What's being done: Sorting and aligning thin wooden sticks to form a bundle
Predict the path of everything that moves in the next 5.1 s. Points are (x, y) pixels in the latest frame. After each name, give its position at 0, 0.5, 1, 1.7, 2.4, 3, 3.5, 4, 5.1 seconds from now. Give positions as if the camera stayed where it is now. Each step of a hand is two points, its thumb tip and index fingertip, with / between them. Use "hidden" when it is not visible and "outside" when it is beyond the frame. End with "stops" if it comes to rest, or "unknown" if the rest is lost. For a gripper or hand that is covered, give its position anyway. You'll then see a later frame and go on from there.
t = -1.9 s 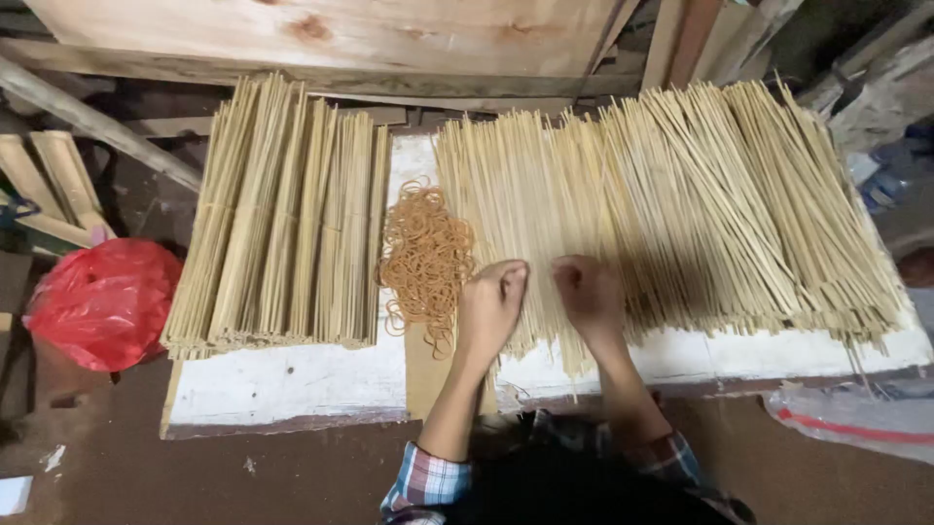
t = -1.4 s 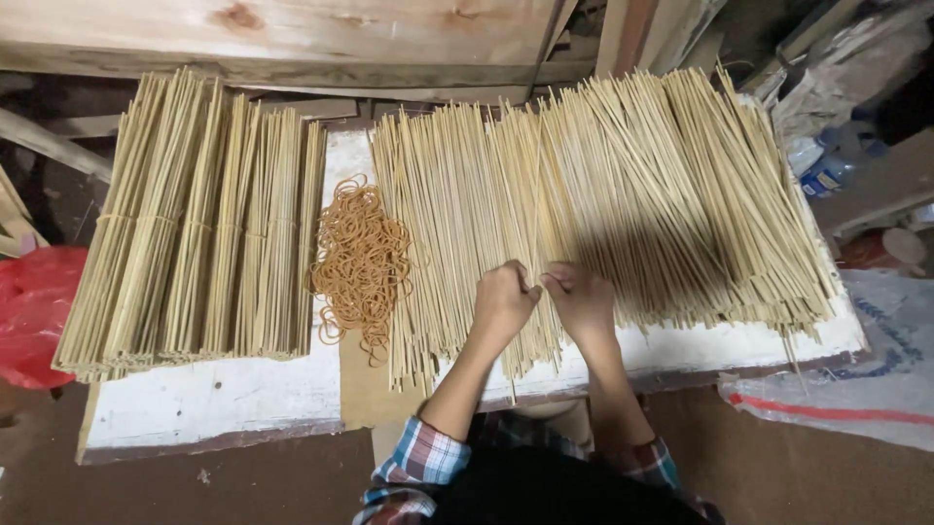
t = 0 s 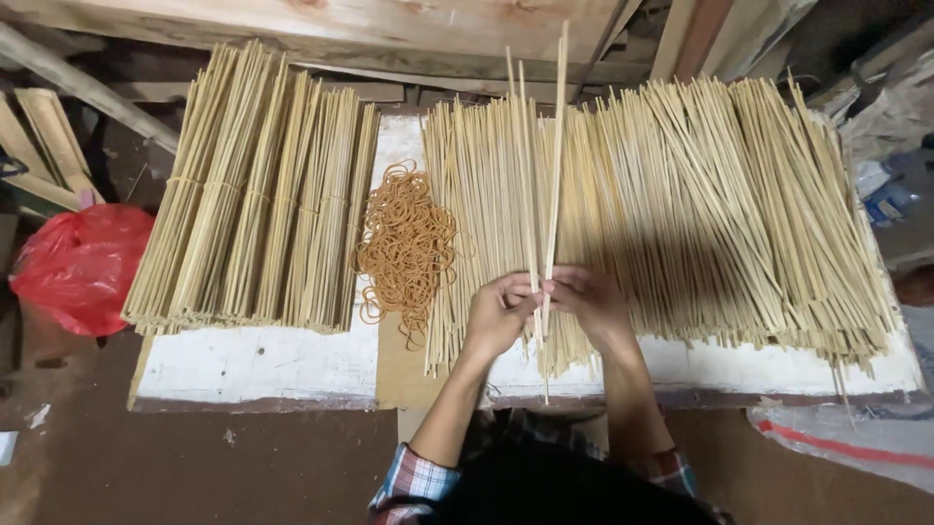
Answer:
small bunch of thin wooden sticks: (543, 197) (382, 268) (385, 266) (385, 266) (385, 266) (385, 266) (385, 266) (385, 266) hidden
small bunch of thin wooden sticks: hidden hidden hidden hidden (569, 226) (580, 224) (586, 209) (474, 244) (385, 279)
left hand: (540, 302)/(538, 284) (404, 343)/(398, 328) (407, 338)/(404, 327) (564, 274)/(566, 271) (572, 277)/(570, 274) (571, 283)/(567, 269) (573, 284)/(568, 270) (484, 312)/(476, 300) (571, 289)/(566, 285)
right hand: (544, 284)/(549, 268) (402, 337)/(399, 315) (431, 325)/(424, 320) (570, 277)/(584, 272) (570, 281)/(578, 265) (588, 285)/(591, 277) (596, 284)/(596, 282) (485, 327)/(493, 307) (575, 303)/(584, 291)

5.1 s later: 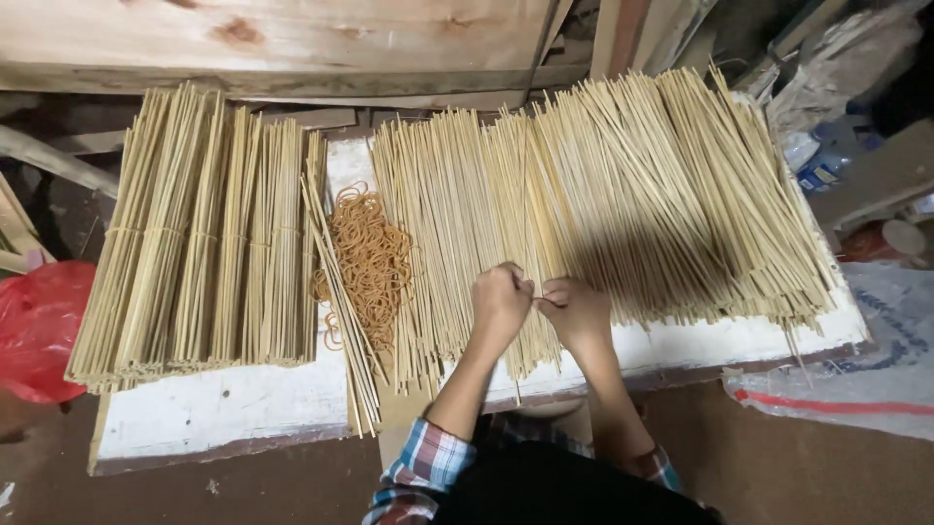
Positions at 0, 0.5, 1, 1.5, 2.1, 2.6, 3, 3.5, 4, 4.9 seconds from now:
small bunch of thin wooden sticks: hidden (523, 240) (531, 206) (477, 215) (332, 287) (341, 307) hidden hidden hidden hidden
small bunch of thin wooden sticks: hidden hidden hidden hidden hidden hidden (512, 242) (514, 232) (522, 237) (483, 224)
left hand: (529, 289)/(524, 286) (528, 291)/(523, 278) (529, 289)/(518, 272) (488, 300)/(482, 280) (359, 359)/(342, 348) (511, 300)/(516, 291) (521, 290)/(517, 282) (522, 287)/(517, 271) (532, 289)/(525, 276) (492, 312)/(483, 290)
right hand: (536, 302)/(544, 289) (532, 297)/(537, 290) (547, 287)/(549, 287) (504, 302)/(499, 291) (360, 361)/(365, 350) (530, 290)/(537, 298) (516, 296)/(528, 282) (532, 287)/(529, 271) (543, 290)/(538, 286) (502, 301)/(503, 292)

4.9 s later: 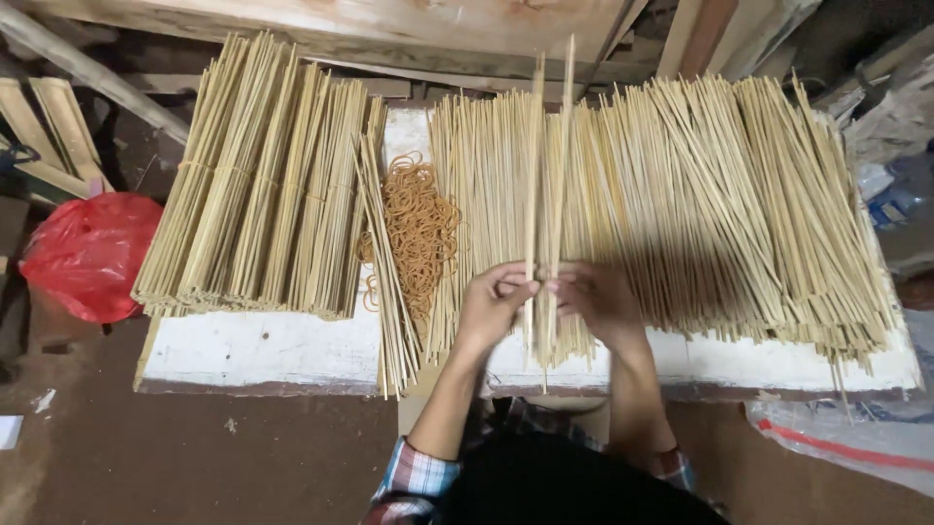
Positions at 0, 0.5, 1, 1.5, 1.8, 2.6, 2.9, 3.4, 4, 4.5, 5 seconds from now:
small bunch of thin wooden sticks: (543, 204) (389, 244) (396, 264) hidden hidden hidden hidden hidden hidden hidden hidden
small bunch of thin wooden sticks: hidden hidden hidden (568, 228) (570, 227) (565, 209) (549, 204) (429, 245) (388, 267) hidden hidden
left hand: (540, 293)/(532, 271) (401, 311)/(380, 299) (564, 276)/(558, 275) (561, 284)/(559, 277) (565, 283)/(561, 272) (568, 283)/(560, 270) (565, 277)/(561, 267) (434, 313)/(424, 300) (524, 294)/(521, 291) (569, 287)/(557, 286) (549, 292)/(544, 288)
right hand: (552, 283)/(552, 275) (410, 324)/(410, 298) (589, 277)/(579, 282) (576, 291)/(577, 273) (575, 290)/(579, 270) (605, 302)/(605, 282) (604, 299)/(607, 286) (457, 322)/(458, 288) (538, 285)/(546, 286) (592, 289)/(597, 287) (556, 285)/(563, 274)

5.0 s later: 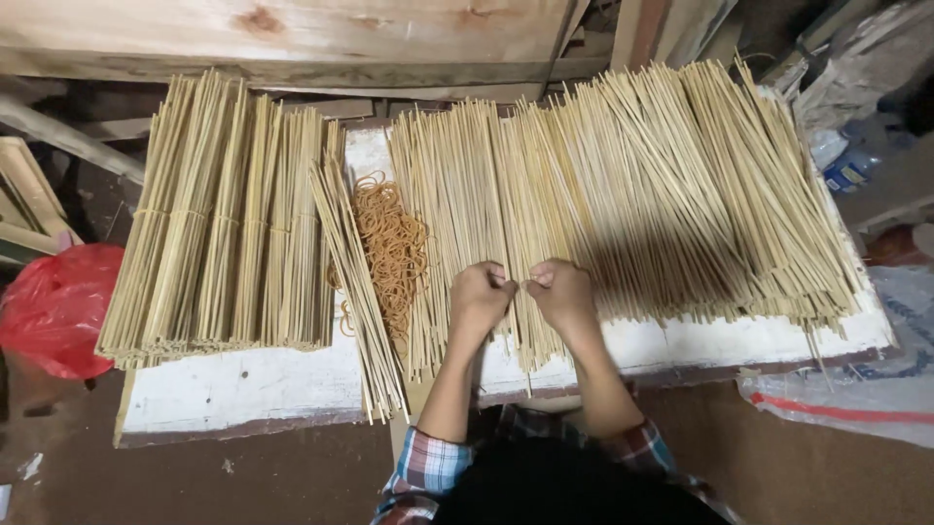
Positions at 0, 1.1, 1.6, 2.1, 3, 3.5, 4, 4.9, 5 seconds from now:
small bunch of thin wooden sticks: (521, 233) (506, 201) (357, 290) (363, 294) hidden hidden hidden hidden hidden
small bunch of thin wooden sticks: hidden hidden hidden hidden hidden (529, 230) (537, 222) (521, 196) (516, 181)
left hand: (517, 295)/(512, 291) (507, 299)/(505, 281) (364, 345)/(353, 334) (540, 299)/(523, 288) (529, 298)/(522, 294) (533, 299)/(529, 295) (537, 300)/(530, 286) (509, 294)/(507, 277) (508, 294)/(507, 278)
right hand: (526, 286)/(532, 275) (524, 295)/(524, 291) (382, 356)/(378, 328) (555, 276)/(554, 271) (557, 274)/(561, 269) (573, 274)/(572, 277) (536, 279)/(547, 266) (557, 270)/(560, 264) (538, 271)/(541, 269)

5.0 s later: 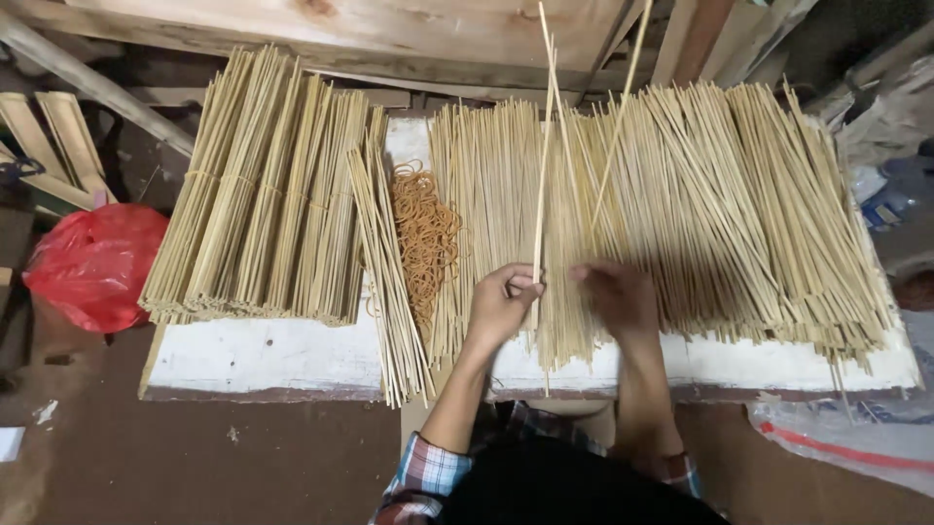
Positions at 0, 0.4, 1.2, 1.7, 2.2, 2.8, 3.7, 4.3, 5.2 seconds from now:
small bunch of thin wooden sticks: (559, 182) (412, 255) (396, 273) hidden hidden hidden hidden hidden hidden
small bunch of thin wooden sticks: hidden hidden hidden (565, 242) (554, 240) (545, 237) (448, 245) (389, 271) hidden
left hand: (542, 292)/(541, 276) (428, 327)/(423, 314) (523, 285)/(520, 279) (562, 293)/(563, 284) (561, 293)/(553, 281) (555, 293)/(550, 283) (463, 321)/(461, 307) (504, 306)/(494, 299) (577, 276)/(572, 283)
right hand: (575, 272)/(576, 271) (435, 323)/(438, 307) (552, 293)/(574, 289) (566, 299)/(564, 280) (569, 299)/(577, 288) (556, 278)/(561, 270) (469, 325)/(468, 301) (524, 288)/(528, 286) (580, 280)/(584, 297)

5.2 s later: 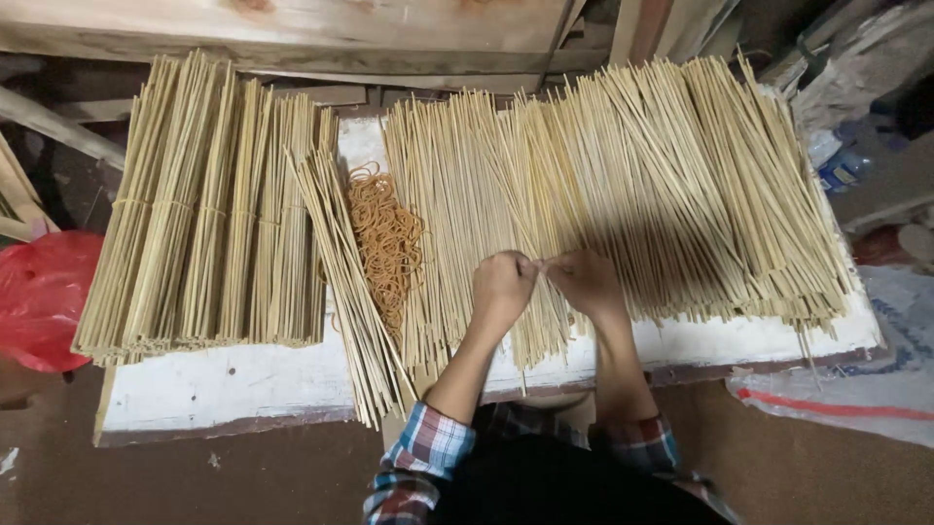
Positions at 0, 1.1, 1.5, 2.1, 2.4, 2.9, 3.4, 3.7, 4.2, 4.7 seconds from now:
small bunch of thin wooden sticks: (527, 226) (526, 209) (537, 194) (347, 281) (344, 277) hidden hidden hidden hidden hidden
small bunch of thin wooden sticks: hidden hidden hidden hidden hidden (533, 229) (541, 211) (542, 180) (412, 233) (347, 283)
left hand: (541, 271)/(536, 279) (539, 270)/(532, 257) (538, 278)/(532, 265) (368, 336)/(362, 333) (395, 308)/(386, 298) (532, 272)/(532, 270) (545, 277)/(546, 267) (542, 272)/(545, 262) (429, 312)/(420, 289) (364, 349)/(352, 333)
right hand: (544, 275)/(550, 292) (549, 279)/(548, 262) (554, 270)/(562, 263) (388, 355)/(381, 332) (421, 334)/(417, 318) (537, 283)/(547, 270) (549, 284)/(548, 270) (553, 287)/(554, 268) (453, 313)/(454, 289) (370, 357)/(371, 327)

